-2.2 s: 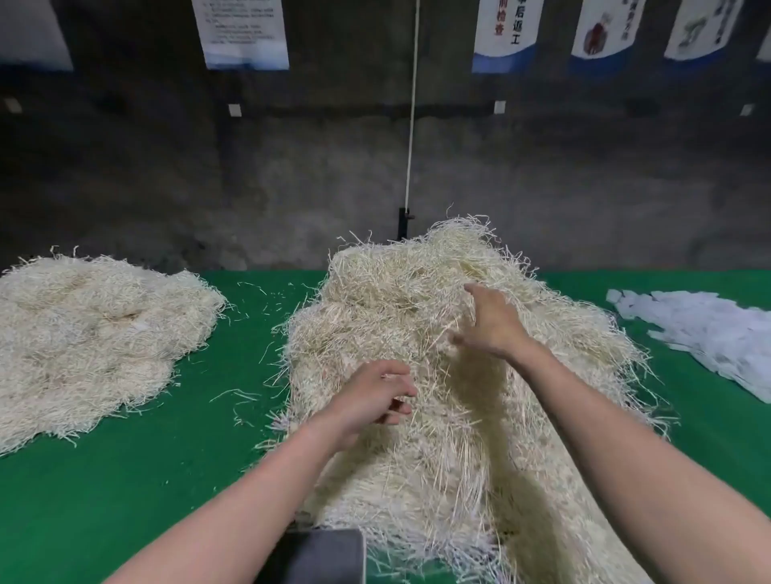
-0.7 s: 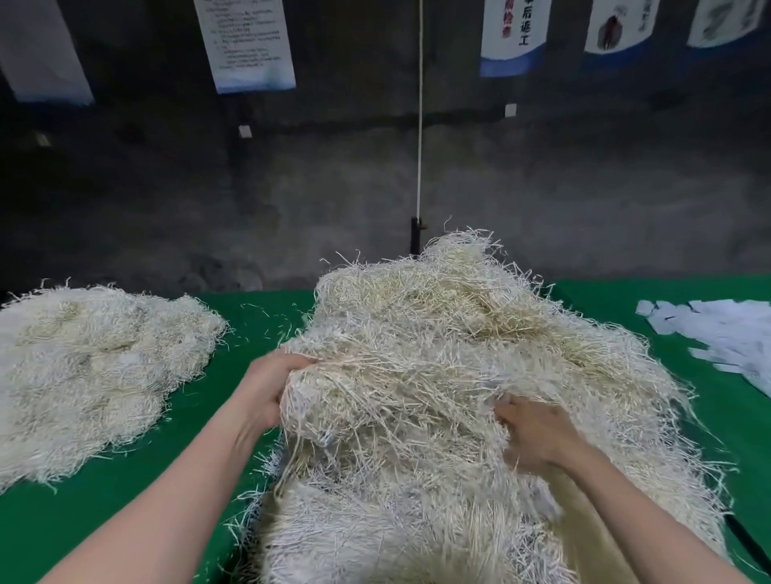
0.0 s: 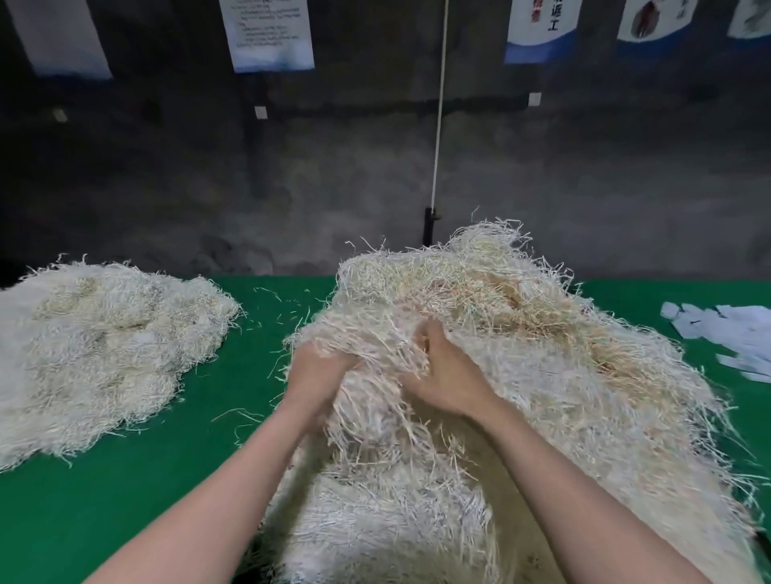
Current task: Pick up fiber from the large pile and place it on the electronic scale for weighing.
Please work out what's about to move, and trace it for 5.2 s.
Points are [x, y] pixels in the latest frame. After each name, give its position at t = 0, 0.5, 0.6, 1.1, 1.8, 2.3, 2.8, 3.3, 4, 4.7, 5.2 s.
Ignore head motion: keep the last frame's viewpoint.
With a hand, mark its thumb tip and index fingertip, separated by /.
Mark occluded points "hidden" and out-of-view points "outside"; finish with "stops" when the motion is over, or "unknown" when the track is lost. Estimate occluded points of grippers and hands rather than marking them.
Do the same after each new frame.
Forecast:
pale shredded fiber bundle: [367, 367] [386, 366] [388, 360] [322, 374] [306, 339] [387, 399] [386, 344] [367, 328] [280, 332] [312, 363] [269, 318]
left hand: [365, 363]/[329, 339] [336, 350]/[315, 307] [340, 333]/[321, 293] [256, 355]/[261, 320] [273, 298]/[289, 295] [373, 406]/[367, 395] [364, 309]/[364, 312] [339, 299]/[352, 286] [299, 299]/[293, 296] [318, 329]/[308, 337] [278, 317]/[263, 304]
right hand: [389, 377]/[403, 334] [510, 440]/[516, 393] [487, 387]/[500, 353] [407, 421]/[406, 383] [327, 438]/[344, 341] [420, 374]/[412, 357] [459, 416]/[461, 389] [392, 382]/[384, 362] [387, 430]/[397, 409] [388, 382]/[395, 405] [437, 351]/[423, 313]

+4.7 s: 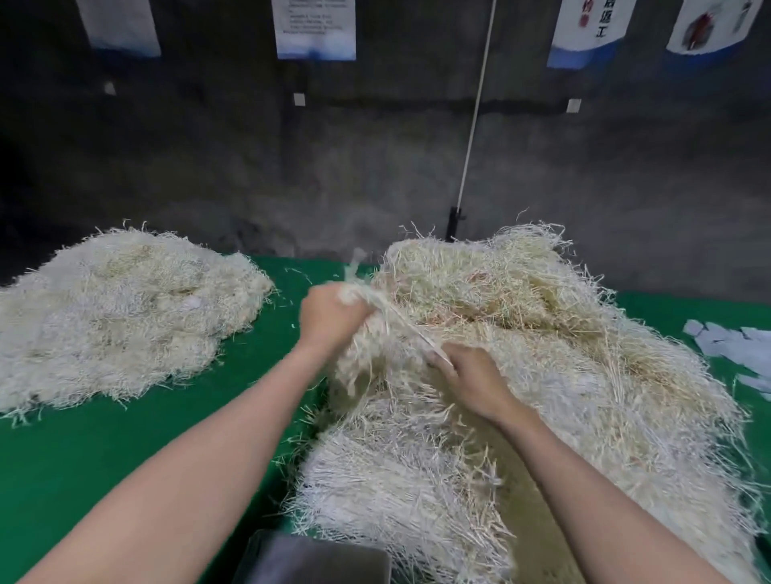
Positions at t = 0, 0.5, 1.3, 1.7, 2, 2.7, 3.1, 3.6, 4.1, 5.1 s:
pale shredded fiber bundle: [367, 331] [345, 285] [319, 505] [285, 504] [338, 536] outside outside stops
left hand: [371, 304]/[363, 309] [343, 288]/[328, 276] [250, 469]/[246, 425] [247, 479]/[267, 463] [299, 567]/[298, 497] outside/[247, 543] [216, 547]/[225, 555] [210, 539]/[221, 526] [218, 539]/[227, 527] [257, 508]/[270, 504]
right hand: [428, 358]/[434, 377] [479, 332]/[468, 298] [282, 535]/[333, 463] [228, 526]/[297, 463] [318, 578]/[378, 508] outside/[340, 561] outside/[345, 526] outside/[331, 522] [326, 581]/[330, 520] [425, 508]/[427, 472]

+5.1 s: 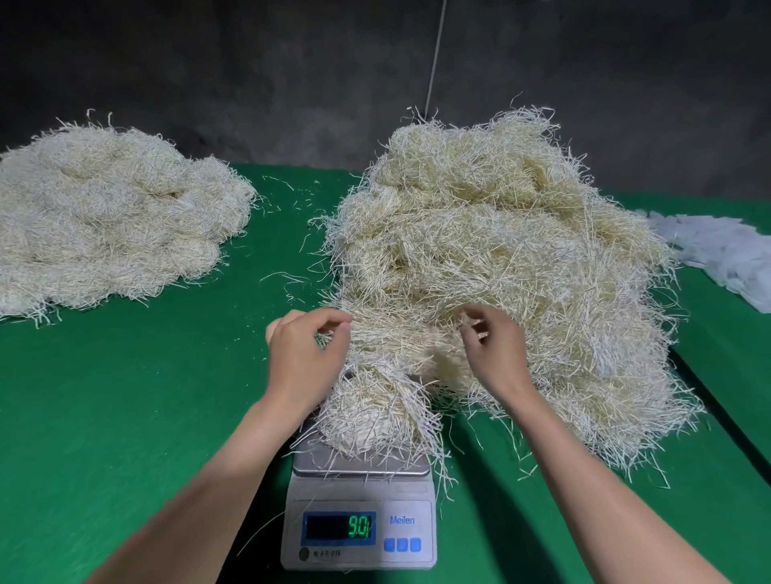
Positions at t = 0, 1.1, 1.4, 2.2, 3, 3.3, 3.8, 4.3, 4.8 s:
pale shredded fiber bundle: [371, 415] [371, 415] [371, 415] [371, 415] [371, 415] [350, 418] [350, 329] [332, 282] [353, 281]
small pale fiber tuft: hidden [472, 210] [431, 198] [410, 239] [370, 301] hidden hidden hidden hidden
left hand: [348, 322]/[359, 317] [481, 186]/[475, 188] [432, 150]/[438, 141] [393, 237]/[378, 236] [381, 327]/[381, 274] [337, 373]/[340, 354] [336, 276]/[380, 300] [320, 240]/[338, 244] [315, 251]/[372, 252]
right hand: [463, 323]/[461, 301] [495, 190]/[516, 171] [499, 265]/[501, 254] [517, 265]/[511, 272] [371, 299]/[360, 272] [355, 430]/[350, 366] [366, 344]/[342, 296] [305, 271]/[321, 216] [365, 230]/[362, 235]

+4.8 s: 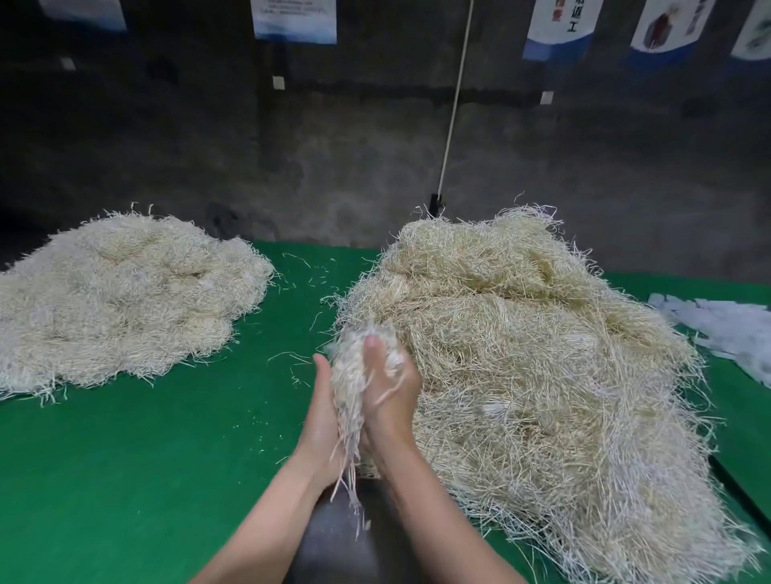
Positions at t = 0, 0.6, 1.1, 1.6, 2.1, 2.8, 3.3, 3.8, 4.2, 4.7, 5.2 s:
pale shredded fiber bundle: [355, 376] [373, 418] [380, 433] [391, 407] [363, 387] [386, 423] [367, 395] [372, 395] [393, 427] [376, 407] [387, 414]
left hand: [316, 353]/[374, 353] [353, 359]/[354, 372] [354, 367]/[371, 388] [384, 368]/[365, 375] [355, 342]/[370, 368] [388, 350]/[379, 355] [348, 359]/[367, 384] [361, 372]/[382, 383] [385, 360]/[378, 394] [367, 370]/[386, 389] [366, 388]/[378, 390]
right hand: [366, 335]/[364, 337] [384, 377]/[375, 392] [388, 370]/[376, 386] [418, 335]/[409, 337] [376, 365]/[369, 404] [402, 338]/[394, 320] [363, 387]/[372, 399] [386, 376]/[376, 411] [419, 369]/[420, 347] [385, 380]/[389, 410] [400, 400]/[398, 425]

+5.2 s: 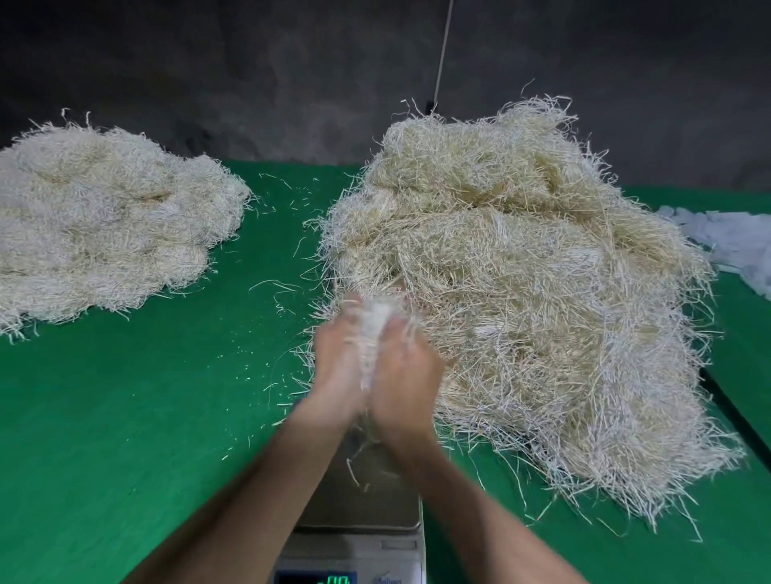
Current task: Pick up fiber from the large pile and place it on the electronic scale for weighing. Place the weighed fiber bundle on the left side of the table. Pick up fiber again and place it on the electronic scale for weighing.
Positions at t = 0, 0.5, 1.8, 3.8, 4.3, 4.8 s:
pale shredded fiber bundle: [373, 340] [372, 379] [362, 370] hidden [68, 325] [68, 325]
left hand: [345, 314]/[357, 316] [388, 293]/[367, 297] [329, 357]/[294, 317] [209, 344]/[215, 336] [418, 322]/[429, 318] [561, 237]/[507, 187]
right hand: [381, 326]/[377, 353] [363, 305]/[365, 288] [360, 332]/[391, 342] [265, 396]/[273, 369] [521, 310]/[572, 254] [524, 181]/[520, 166]

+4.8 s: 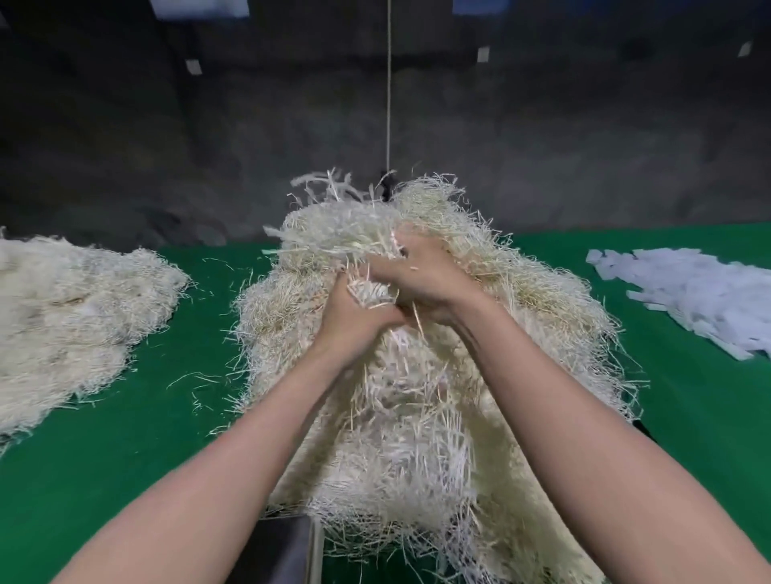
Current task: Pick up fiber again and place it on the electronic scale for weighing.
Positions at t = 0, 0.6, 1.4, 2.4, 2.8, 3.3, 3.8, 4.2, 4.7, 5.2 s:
pale shredded fiber bundle: [359, 265] [334, 307] [360, 322] [176, 528] outside outside outside stops
left hand: [415, 323]/[370, 274] [344, 296]/[323, 277] [347, 365]/[337, 357] [157, 476]/[224, 454] [211, 551]/[180, 519] [168, 571]/[177, 519] [93, 546]/[115, 512] [88, 537]/[98, 517] [95, 536]/[96, 525] [112, 518]/[114, 508]
right hand: [362, 275]/[363, 258] [421, 354]/[422, 284] [373, 364]/[370, 357] [180, 468]/[266, 419] [256, 577]/[315, 510] [267, 581]/[307, 511] [244, 572]/[314, 459] [293, 509]/[276, 482] [293, 514]/[276, 489] [357, 481]/[339, 461]

